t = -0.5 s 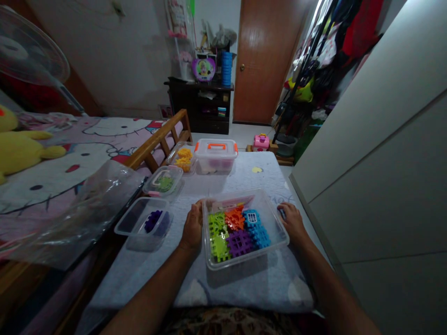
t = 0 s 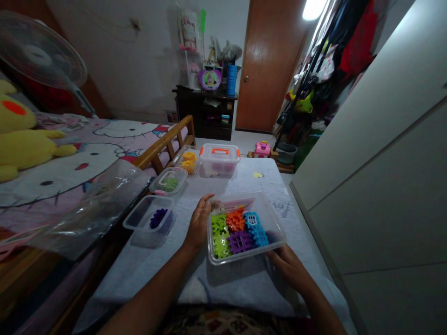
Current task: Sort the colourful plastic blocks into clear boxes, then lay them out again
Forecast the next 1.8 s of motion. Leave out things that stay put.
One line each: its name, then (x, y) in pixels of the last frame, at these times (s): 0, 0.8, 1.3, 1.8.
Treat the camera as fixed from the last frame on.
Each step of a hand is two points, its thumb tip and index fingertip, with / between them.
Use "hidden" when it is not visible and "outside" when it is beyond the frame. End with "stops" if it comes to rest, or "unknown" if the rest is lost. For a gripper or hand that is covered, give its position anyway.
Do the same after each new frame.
large clear plastic box: (244, 229) (255, 222) (258, 220) (263, 219)
bunch of green, purple, orange and blue blocks: (237, 234) (255, 226) (259, 225) (265, 225)
left hand: (212, 201)/(214, 196) (231, 220)/(228, 207) (235, 223)/(233, 205) (240, 227)/(237, 211)
right hand: (268, 250)/(262, 233) (278, 212)/(277, 210) unknown

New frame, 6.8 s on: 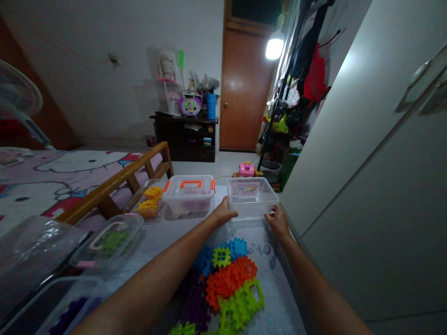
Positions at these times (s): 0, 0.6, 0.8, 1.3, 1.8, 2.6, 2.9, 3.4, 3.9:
large clear plastic box: (251, 197) (247, 181) stops
clear box with orange latches: (189, 204) (189, 204) (189, 204) (189, 204) (189, 204) (189, 204) (189, 204) (192, 202) (200, 200)
clear lid with orange handle: (189, 187) (189, 187) (189, 187) (189, 187) (189, 187) (189, 187) (189, 187) (192, 187) (200, 188)
left hand: (236, 213)/(234, 195) (236, 198)/(232, 185) (236, 199)/(231, 186) (238, 198)/(233, 184) (236, 198)/(228, 184) (240, 202)/(234, 187) (234, 207)/(233, 195) (171, 193)/(166, 184) (177, 191)/(171, 186)
right hand: (265, 213)/(268, 207) (258, 199)/(258, 191) (256, 199)/(256, 189) (256, 199)/(257, 189) (255, 199)/(257, 190) (254, 198)/(258, 188) (252, 202)/(253, 198) unknown

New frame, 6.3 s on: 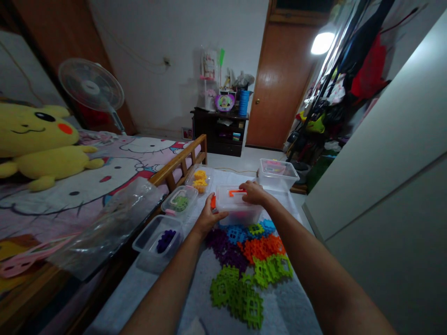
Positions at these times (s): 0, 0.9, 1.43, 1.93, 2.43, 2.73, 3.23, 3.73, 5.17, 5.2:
clear box with orange latches: (237, 210) (240, 207) (241, 201) (229, 210) (232, 210) (240, 223) (232, 195) (237, 194) (240, 202) (240, 202)
clear lid with orange handle: (237, 196) (265, 184) (275, 200) (284, 214) (293, 229) (294, 230) (295, 230) (283, 205) (241, 190) (241, 191)
bunch of red blocks: (239, 214) (244, 207) (242, 203) (228, 206) (240, 217) (244, 219) (246, 244) stops
left hand: (229, 212)/(215, 192) (224, 195)/(220, 199) (226, 204)/(216, 206) (215, 222)/(209, 222) (216, 240)/(216, 239) (214, 247)/(220, 247) (213, 226)/(212, 227) (221, 198)/(217, 193) (223, 188)/(218, 186) (223, 188)/(218, 186)
right hand: (245, 198)/(239, 190) (270, 180)/(272, 182) unknown

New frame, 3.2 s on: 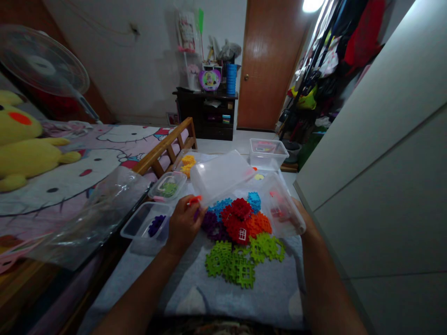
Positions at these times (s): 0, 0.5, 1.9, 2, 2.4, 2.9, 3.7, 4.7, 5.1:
clear box with orange latches: (221, 177) (227, 176) (232, 184) (232, 184) (233, 184) (233, 185) (233, 183) (228, 170) (228, 170)
clear lid with orange handle: (284, 204) (272, 181) (231, 171) (230, 171) (232, 171) (232, 172) (233, 171) (228, 157) (229, 157)
left hand: (202, 207)/(202, 208) (210, 180)/(206, 176) (212, 171)/(207, 169) (212, 170)/(208, 169) (212, 171)/(212, 171) (211, 172)/(213, 170) (211, 169)/(214, 171) (219, 169)/(218, 170) (219, 168)/(213, 171)
right hand: (276, 207)/(277, 205) (276, 176)/(277, 176) (234, 165)/(231, 165) (234, 165)/(231, 166) (251, 164)/(254, 157) (252, 171)/(249, 170) (254, 171)/(253, 168) (253, 185)/(252, 182) (235, 169)/(241, 170)

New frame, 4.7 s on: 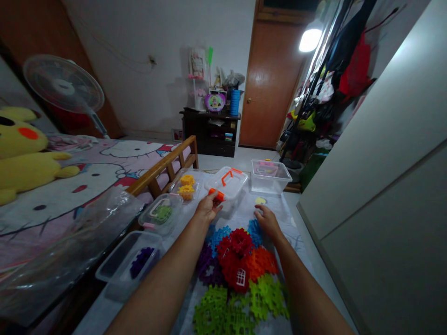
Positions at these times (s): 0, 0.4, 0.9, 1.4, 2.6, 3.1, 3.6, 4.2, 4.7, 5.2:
clear box with orange latches: (228, 193) (228, 193) (231, 185) (237, 177) hidden (238, 178) stops
clear lid with orange handle: (228, 181) (229, 181) (231, 174) (237, 168) hidden (238, 169) stops
shallow clear plastic tray: (186, 187) (186, 187) (186, 187) (186, 187) (186, 187) (186, 187) (186, 187) (186, 185) (191, 186) (202, 192)
bunch of yellow blocks: (186, 187) (186, 187) (186, 187) (186, 187) (186, 187) (186, 187) (186, 187) (188, 181) (192, 181) (203, 187)
left hand: (218, 192)/(217, 194) (218, 192)/(212, 194) (221, 182)/(217, 181) (230, 177)/(225, 176) unknown
right hand: (254, 211)/(253, 207) (235, 193)/(241, 194) (246, 191)/(248, 188) (254, 207)/(251, 200) (253, 210)/(251, 204) (254, 208)/(252, 202) (267, 230)/(266, 224) (267, 235)/(266, 231) stops

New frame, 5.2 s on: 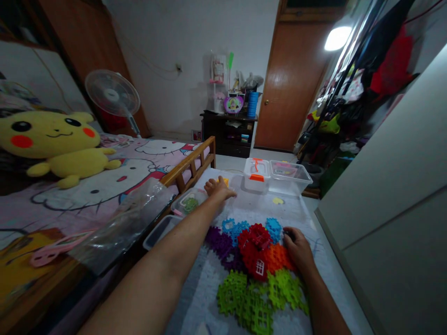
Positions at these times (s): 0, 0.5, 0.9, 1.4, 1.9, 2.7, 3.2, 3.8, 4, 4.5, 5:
bunch of green, purple, orange and blue blocks: (256, 273) (256, 273) (256, 273) (256, 273) (253, 277) (252, 275) (249, 280) stops
bunch of red blocks: (254, 248) (254, 248) (254, 248) (254, 248) (255, 254) (235, 253) (234, 260) stops
shallow clear plastic tray: (223, 187) (230, 206) (232, 208) (229, 207) (228, 208) (227, 208) (228, 206) (243, 204) (245, 201) (235, 204) (237, 203)
bunch of yellow blocks: (224, 183) (233, 203) (232, 206) (230, 205) (229, 207) (228, 206) (227, 204) (246, 213) (252, 220) (244, 241) (244, 241)
left hand: (235, 196)/(221, 180) (240, 223)/(227, 200) (238, 220)/(225, 198) (235, 215)/(222, 196) (232, 214)/(219, 196) (228, 210)/(216, 194) (227, 208)/(216, 193) (226, 213)/(226, 198) (228, 216)/(223, 202) (231, 218)/(221, 206) (235, 220)/(222, 202)
right hand: (285, 235)/(282, 231) (279, 226)/(276, 221) (252, 203)/(254, 201) (244, 216)/(247, 212) (261, 227)/(264, 221) (233, 246)/(234, 247) (235, 208)/(242, 207) (263, 210)/(265, 211) (270, 213)/(270, 210) (261, 236)/(253, 220) (275, 219)/(269, 203)

